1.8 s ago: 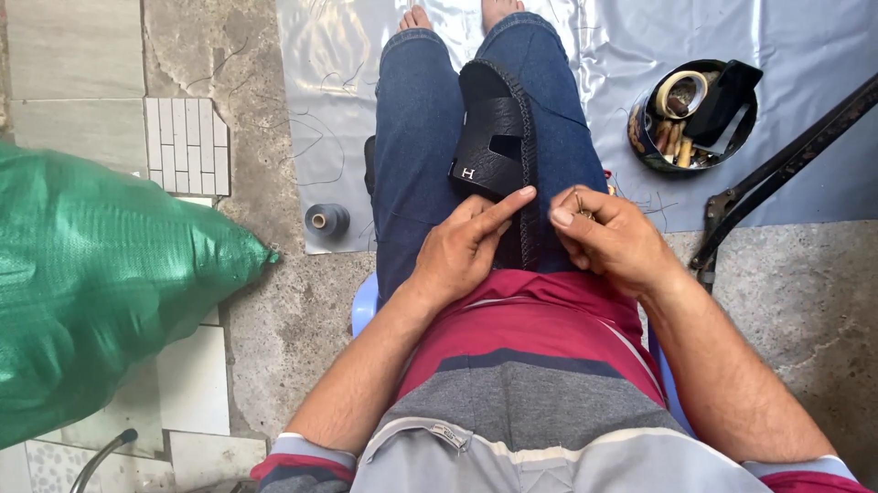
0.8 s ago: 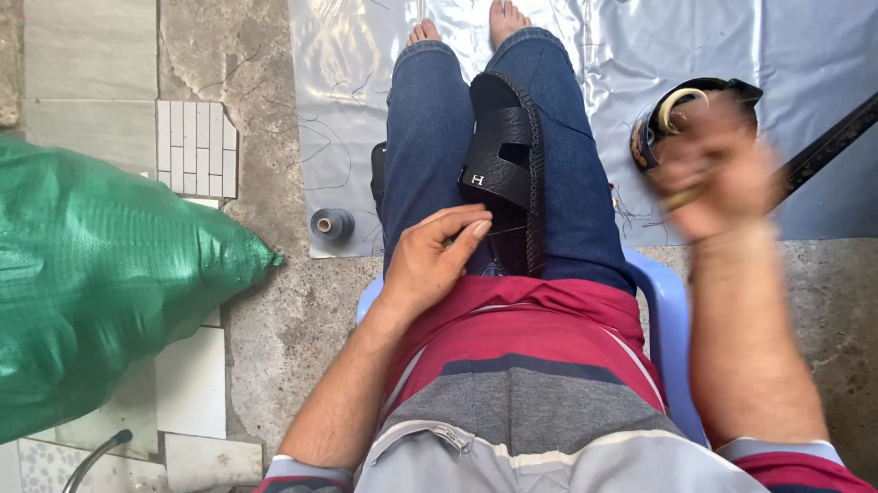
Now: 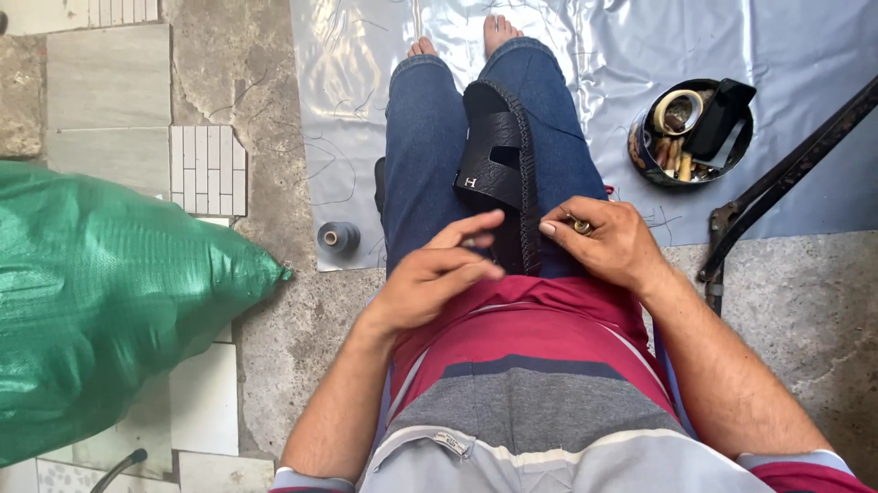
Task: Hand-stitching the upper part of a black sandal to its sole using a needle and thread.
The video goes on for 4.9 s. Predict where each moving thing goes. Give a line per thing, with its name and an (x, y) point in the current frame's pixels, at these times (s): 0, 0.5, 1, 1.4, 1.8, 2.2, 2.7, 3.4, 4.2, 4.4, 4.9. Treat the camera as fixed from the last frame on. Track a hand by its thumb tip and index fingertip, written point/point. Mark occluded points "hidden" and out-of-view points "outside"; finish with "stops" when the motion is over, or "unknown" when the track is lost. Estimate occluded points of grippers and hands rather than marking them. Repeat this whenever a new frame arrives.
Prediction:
black sandal with H logo: (499, 175) (498, 171) (497, 173) (497, 173) (494, 171) (498, 169) (498, 162) (494, 148) (508, 157) (512, 163) (512, 166)
wooden-handled stitching awl: (579, 225) (581, 220) (572, 249) (556, 220) (554, 222) (554, 222) (558, 213) (542, 206) (560, 220) (562, 220) (584, 220)
dark stitching thread: hidden hidden hidden (494, 231) hidden hidden hidden hidden (535, 220) (520, 215) hidden
left hand: (477, 270)/(493, 272) (510, 234)/(512, 216) (507, 251)/(516, 232) (231, 237)/(200, 237) (510, 243)/(510, 218) (524, 234)/(522, 225) (528, 227)/(527, 219) (510, 219)/(510, 209) (523, 229)/(534, 218) (517, 226)/(512, 215) (533, 215)/(550, 188)
right hand: (543, 225)/(542, 218) (545, 228)/(544, 220) (538, 255)/(537, 245) (560, 228)/(537, 213) (563, 228)/(535, 218) (565, 227)/(540, 217) (555, 219)/(542, 205) (532, 209)/(532, 200) (555, 228)/(547, 207) (555, 228)/(548, 207) (651, 223)/(614, 196)

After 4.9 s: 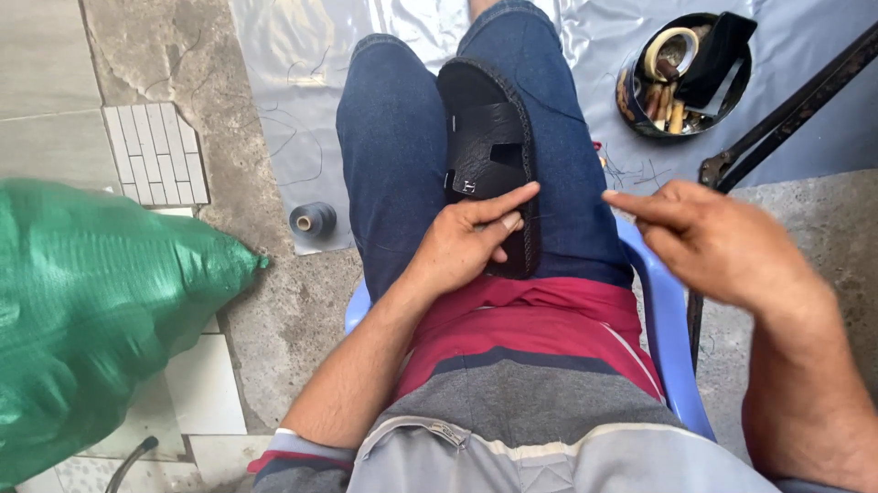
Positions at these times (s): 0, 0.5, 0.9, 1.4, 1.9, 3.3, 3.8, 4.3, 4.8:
wooden-handled stitching awl: (572, 228) (599, 229) (534, 254) (552, 228) (570, 203) (575, 227) (543, 225) stops
dark stitching thread: hidden hidden hidden (502, 225) hidden hidden (475, 228) hidden hidden
left hand: (517, 221)/(534, 189) (501, 260)/(510, 214) (485, 267)/(478, 231) (469, 246)/(478, 231) (446, 345)/(471, 358) (399, 245)/(413, 250) (383, 245)/(399, 216) (513, 245)/(494, 199) (534, 236)/(520, 197)
right hand: (645, 228)/(604, 195) (566, 237)/(568, 247) (510, 254)/(495, 243) (843, 49)/(808, 31) (538, 210)/(536, 202) (547, 248)/(532, 222) (558, 232)/(528, 218) (555, 225)/(530, 214) (562, 229)/(539, 213)

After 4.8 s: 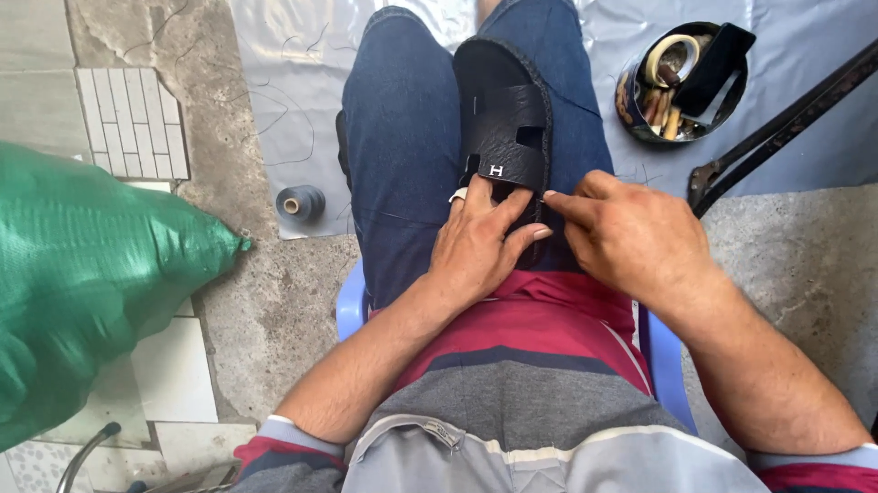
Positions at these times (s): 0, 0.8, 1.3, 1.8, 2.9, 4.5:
wooden-handled stitching awl: (550, 211) (542, 212) (536, 212) (541, 214) (596, 231) hidden
dark stitching thread: hidden hidden hidden hidden (548, 212) (519, 209)
left hand: (544, 226)/(531, 185) (516, 238)/(517, 212) (496, 241)/(505, 236) (511, 227)/(521, 203) (535, 213)/(544, 197) (479, 236)/(489, 220)
right hand: (573, 221)/(549, 203) (546, 217)/(537, 205) (540, 219)/(530, 205) (547, 222)/(535, 208) (572, 245)/(586, 245) (568, 202)/(568, 166)

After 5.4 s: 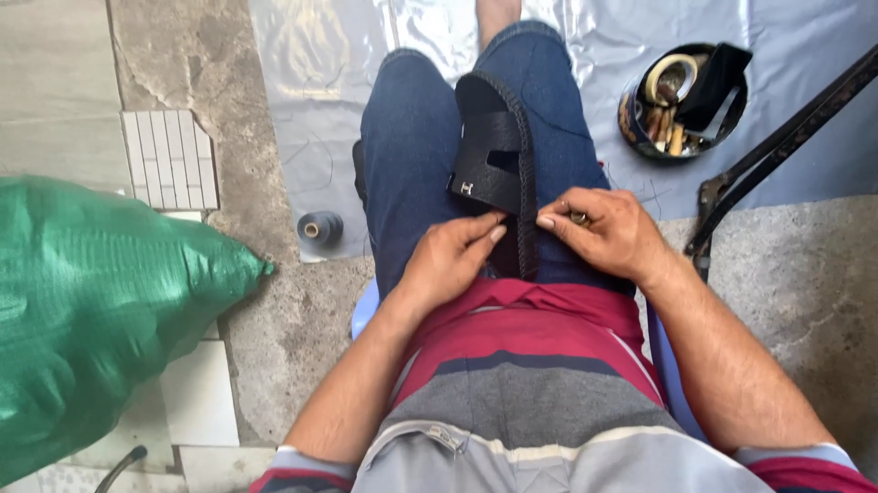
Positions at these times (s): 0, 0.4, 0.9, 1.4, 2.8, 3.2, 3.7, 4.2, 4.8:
wooden-handled stitching awl: (578, 218) (582, 243) (557, 216) (552, 216) (545, 206) (538, 217) (541, 214) (542, 218) (599, 227)
dark stitching thread: (527, 218) (506, 220) (485, 223) hidden hidden hidden (508, 218) (514, 220) (539, 218)
left hand: (503, 231)/(504, 210) (481, 251)/(488, 241) (238, 276)/(211, 254) (515, 243)/(499, 195) (530, 234)/(516, 196) (494, 252)/(497, 245) (488, 225)/(472, 209) (506, 235)/(496, 228) (507, 228)/(501, 221)
right hand: (541, 216)/(544, 212) (543, 251)/(540, 246) (569, 230)/(539, 208) (563, 217)/(535, 206) (550, 214)/(540, 202) (536, 219)/(523, 209) (540, 219)/(529, 210) (551, 225)/(533, 212) (599, 237)/(574, 191)

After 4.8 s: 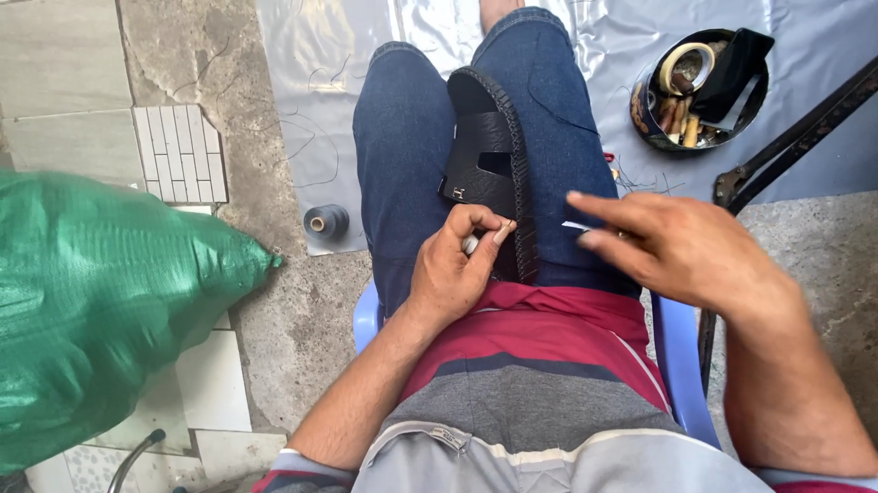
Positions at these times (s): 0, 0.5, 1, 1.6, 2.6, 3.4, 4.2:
wooden-handled stitching awl: (597, 231) (588, 209) (594, 202) (592, 239) (701, 150) (577, 211) (609, 199)
dark stitching thread: (535, 222) hidden hidden hidden (493, 225) (527, 215) hidden
left hand: (502, 232)/(496, 225) (512, 229)/(498, 219) (488, 211)/(498, 218) (522, 216)/(504, 216) (462, 232)/(473, 225) (441, 316)/(467, 305) (410, 261)/(431, 260)
right hand: (596, 242)/(572, 195) (553, 216)/(551, 209) (559, 203)/(557, 212) (563, 195)/(563, 214) (711, 99)/(745, 92) (536, 210)/(531, 206) (577, 217)/(563, 172)

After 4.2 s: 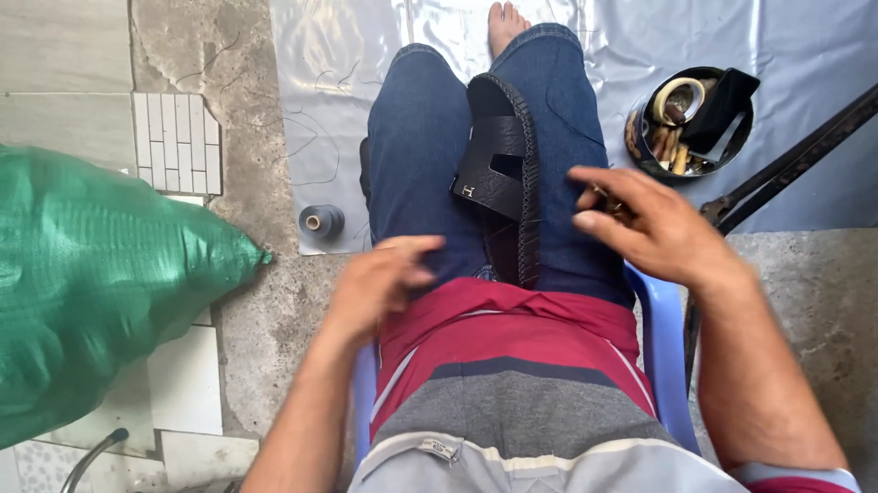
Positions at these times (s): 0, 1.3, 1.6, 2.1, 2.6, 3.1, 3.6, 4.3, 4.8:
wooden-handled stitching awl: (613, 205) (563, 217) (551, 222) (553, 222) (553, 224) hidden hidden (604, 211) (600, 203)
left hand: (417, 254)/(437, 256) (541, 236)/(544, 199) (522, 240)/(520, 209) (513, 247)/(519, 236) (518, 238)/(508, 235) (530, 243)/(523, 202) (530, 238)/(528, 191) (533, 222)/(544, 195) (528, 217)/(534, 208)
right hand: (582, 222)/(570, 178) (572, 224)/(553, 209) (558, 225)/(545, 210) (551, 225)/(541, 216) (559, 231)/(540, 211) (633, 237)/(587, 207) (605, 236)/(562, 203) (551, 216)/(548, 203) (552, 206)/(545, 204)

